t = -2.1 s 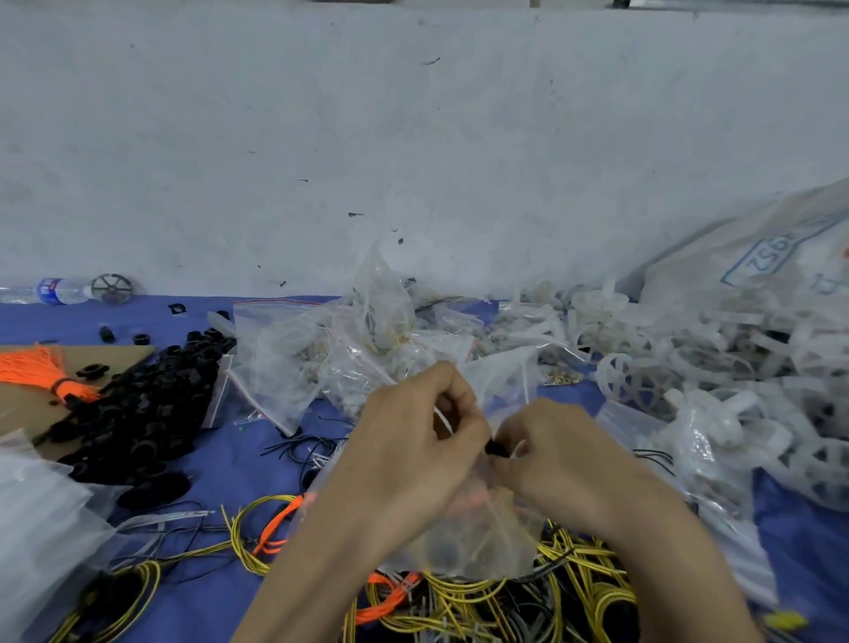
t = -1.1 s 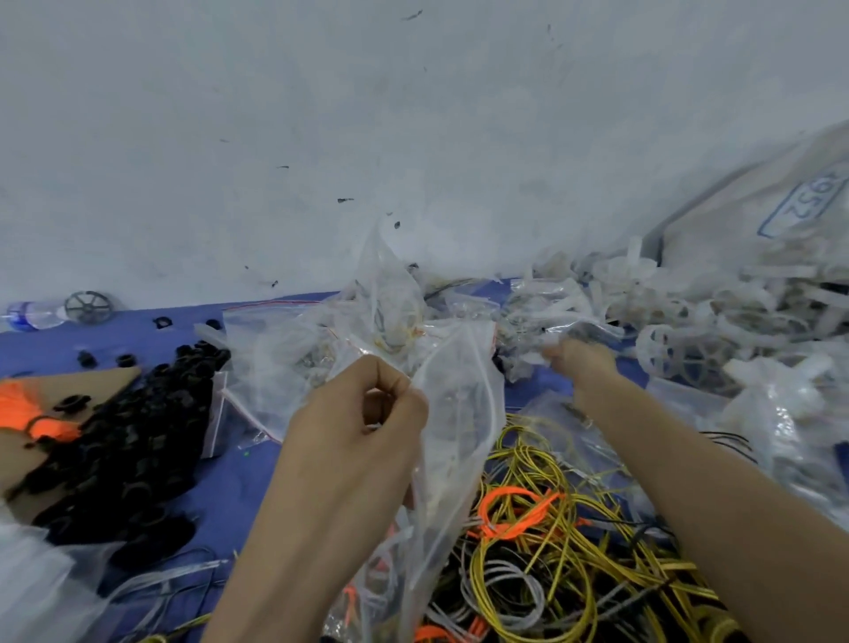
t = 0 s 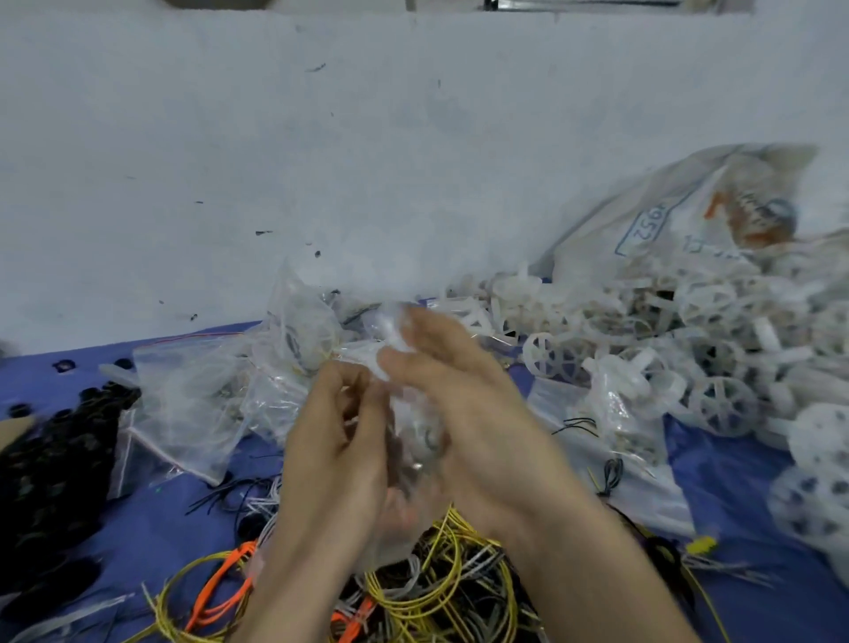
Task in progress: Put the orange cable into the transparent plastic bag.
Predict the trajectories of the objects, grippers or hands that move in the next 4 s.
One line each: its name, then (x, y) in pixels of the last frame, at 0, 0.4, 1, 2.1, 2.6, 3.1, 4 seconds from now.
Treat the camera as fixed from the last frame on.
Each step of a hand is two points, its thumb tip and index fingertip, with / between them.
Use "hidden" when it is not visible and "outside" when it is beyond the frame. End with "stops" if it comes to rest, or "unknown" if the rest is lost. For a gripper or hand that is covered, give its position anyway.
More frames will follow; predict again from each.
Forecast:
large clear zip bag: (405, 491) (379, 471) (451, 466) (439, 463) (434, 466) (427, 465) (373, 495)
small packet of metal parts: (411, 398) (376, 426) hidden hidden hidden hidden hidden
pair of white plastic wheels: (637, 378) (637, 378) (637, 378) (639, 374) (632, 374) (623, 374) (421, 369)
left hand: (375, 373)/(385, 396) (338, 368)/(345, 385) (415, 389)/(410, 388) (386, 376)/(385, 384) (374, 374)/(381, 383) (367, 373)/(374, 385) (321, 355)/(335, 368)
right hand: (370, 362)/(386, 308) (386, 412)/(360, 427) (440, 421)/(434, 446) (602, 391)/(602, 369) (595, 385)/(608, 370) (596, 381)/(596, 367) (458, 335)/(404, 341)

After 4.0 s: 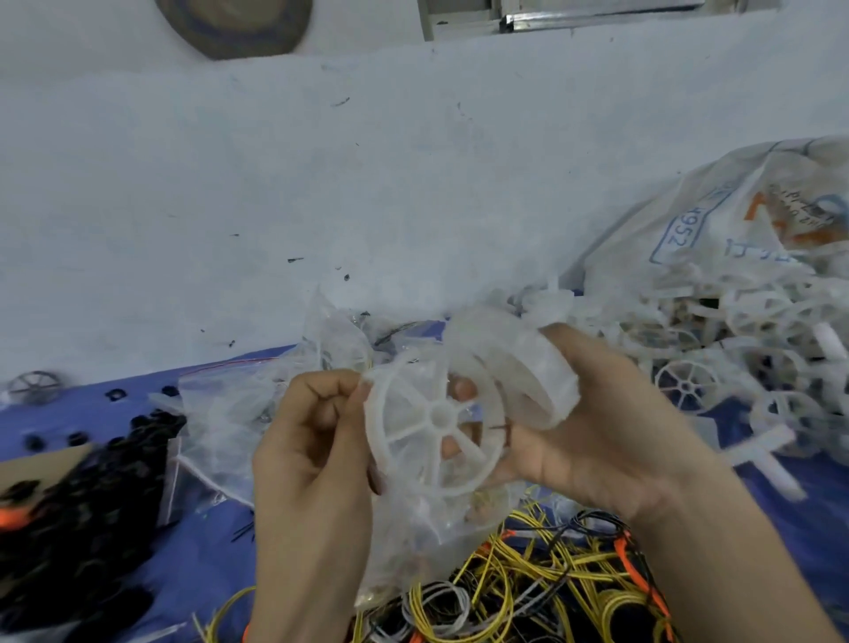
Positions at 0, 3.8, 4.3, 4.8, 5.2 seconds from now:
large clear zip bag: (424, 530) hidden hidden (343, 490) (351, 491)
pair of white plastic wheels: (467, 398) hidden hidden (356, 539) (351, 547)
yellow, black and orange cable bundle: hidden (585, 357) (449, 507) (459, 520) (553, 442)
right hand: (507, 364)/(449, 370) (592, 344)/(610, 320) (459, 484)/(434, 475) (485, 503)/(462, 501) (542, 442)/(553, 448)

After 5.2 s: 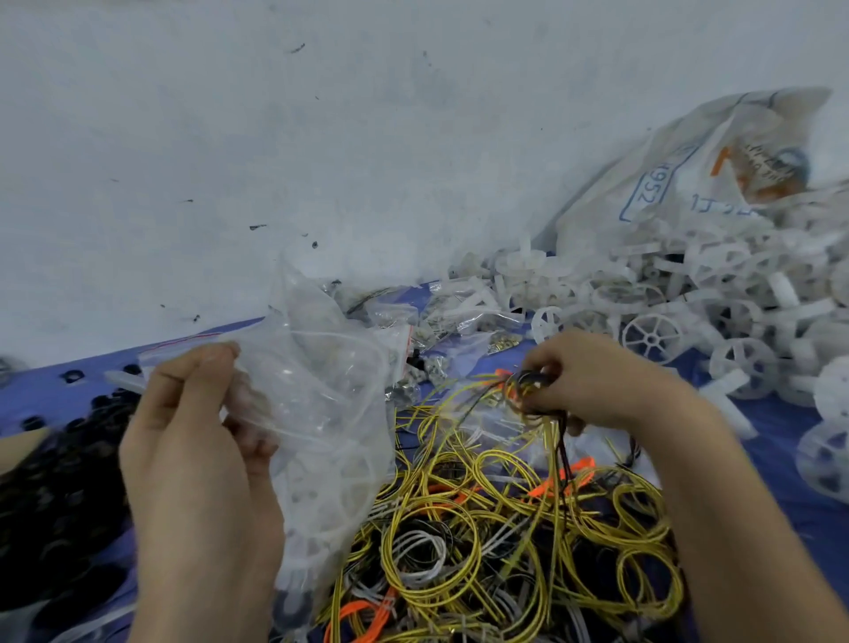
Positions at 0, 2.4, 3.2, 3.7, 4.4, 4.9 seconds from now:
large clear zip bag: (318, 451) hidden (476, 416) (469, 400) (451, 413) (438, 439)
yellow, black and orange cable bundle: (524, 395) hidden (429, 397) (455, 394) (439, 397) (427, 422)

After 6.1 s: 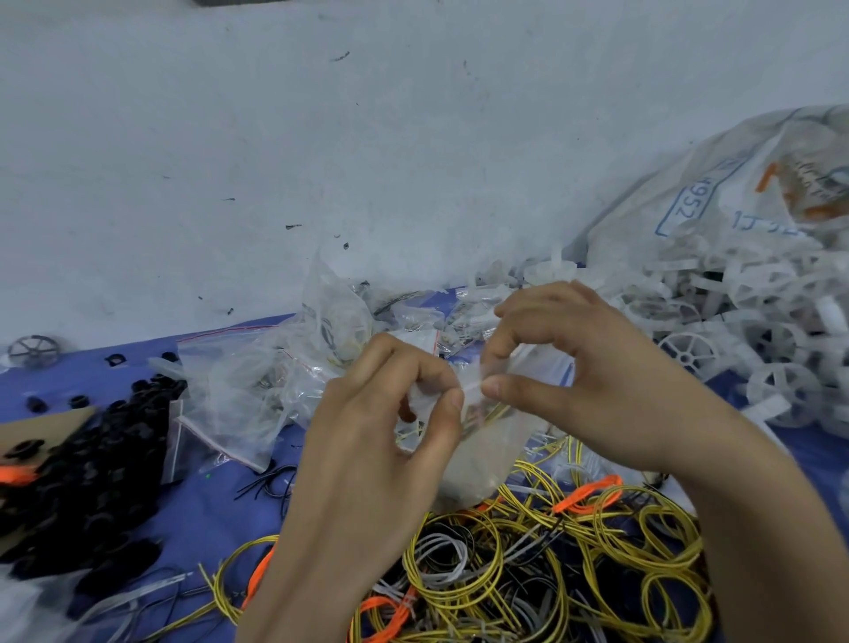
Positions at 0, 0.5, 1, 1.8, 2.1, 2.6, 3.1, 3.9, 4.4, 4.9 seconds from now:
large clear zip bag: (480, 431) (480, 436) (468, 436) (464, 451) (459, 431) (464, 450) (471, 449) (489, 427) (440, 436) (463, 438)
yellow, black and orange cable bundle: (478, 416) (473, 418) (469, 419) (462, 424) (462, 417) (469, 430) (472, 427) (448, 429) (434, 430) (452, 433)
left hand: (470, 392)/(460, 402) (476, 392)/(468, 413) (461, 406)/(442, 427) (448, 402)/(445, 432) (427, 405)/(430, 426) (454, 413)/(437, 437) (469, 405)/(462, 430) (495, 397)/(459, 437) (416, 397)/(407, 422) (445, 405)/(435, 426)
right hand: (474, 392)/(479, 391) (457, 394)/(464, 395) (458, 388)/(469, 390) (436, 401)/(433, 408) (462, 377)/(453, 360) (466, 391)/(472, 389) (460, 397)/(460, 394) (518, 328)/(504, 355) (473, 358)/(467, 366) (456, 398)/(452, 384)

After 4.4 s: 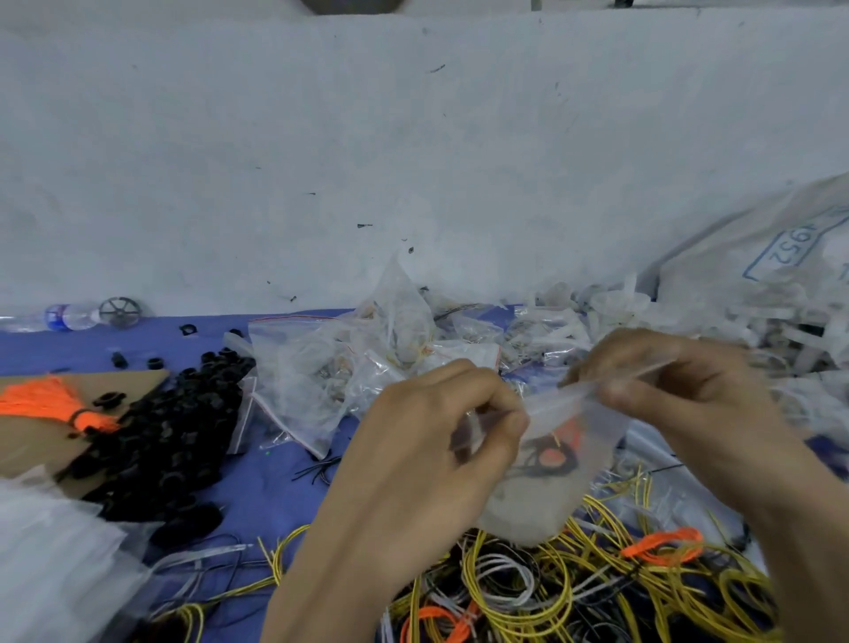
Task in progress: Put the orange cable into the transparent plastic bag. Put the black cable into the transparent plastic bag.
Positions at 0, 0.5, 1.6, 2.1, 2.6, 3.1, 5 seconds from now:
large clear zip bag: (550, 457) (568, 464) (502, 464) (484, 369) (468, 282) (314, 316) (314, 316)
yellow, black and orange cable bundle: (550, 451) (571, 457) (524, 471) (490, 366) (463, 281) hidden hidden
large clear zip bag: hidden hidden (45, 561) (45, 561) outside outside (601, 469)
left hand: (531, 414)/(522, 438) (568, 427)/(555, 447) (523, 405)/(447, 443) (252, 455)/(256, 436) (132, 590)/(105, 529) (179, 451)/(195, 411) (304, 369)/(336, 355)
right hand: (609, 384)/(587, 390) (578, 421)/(569, 406) (530, 431)/(514, 432) unknown

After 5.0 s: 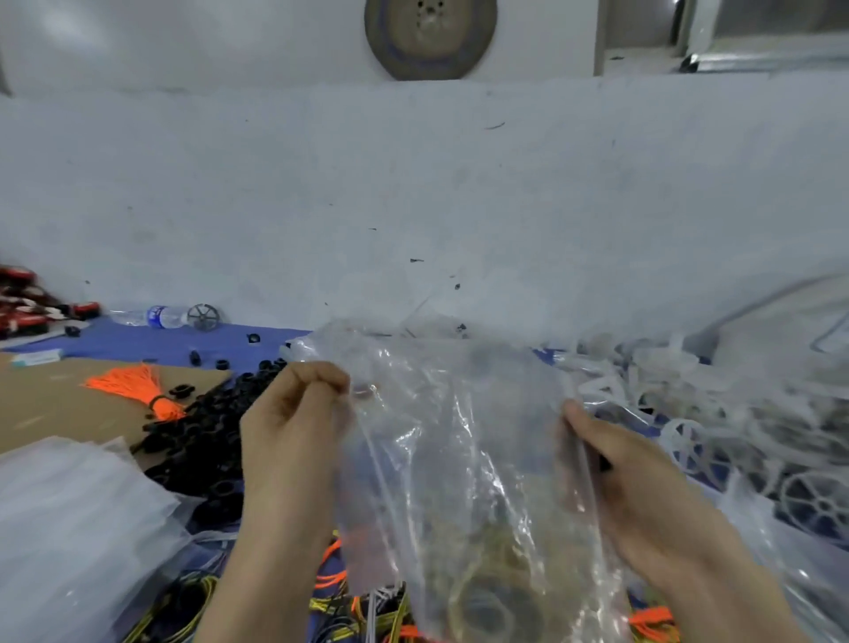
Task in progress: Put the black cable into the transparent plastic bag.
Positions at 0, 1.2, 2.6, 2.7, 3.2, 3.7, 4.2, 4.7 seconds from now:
large clear zip bag: (471, 477) (505, 551) (530, 534) (486, 515) (447, 481) (471, 487) (509, 486) (548, 473)
small black plastic part: (602, 461) (561, 456) (496, 567) hidden hidden hidden hidden hidden
small clear packet with red stripe: hidden hidden hidden hidden (574, 496) (580, 502) (645, 396) (557, 440)
left hand: (326, 385)/(349, 376) (556, 493)/(554, 366) (460, 458)/(504, 483) (433, 446)/(477, 437) (431, 446)/(448, 392) (444, 449)/(470, 408) (513, 481)/(509, 394) (522, 465)/(535, 385)
right hand: (558, 408)/(546, 430) (497, 441)/(507, 470) (489, 486)/(484, 434) (556, 436)/(542, 427) (596, 533)/(569, 534) (612, 487)/(602, 525) (679, 360)/(727, 332) (557, 423)/(572, 411)

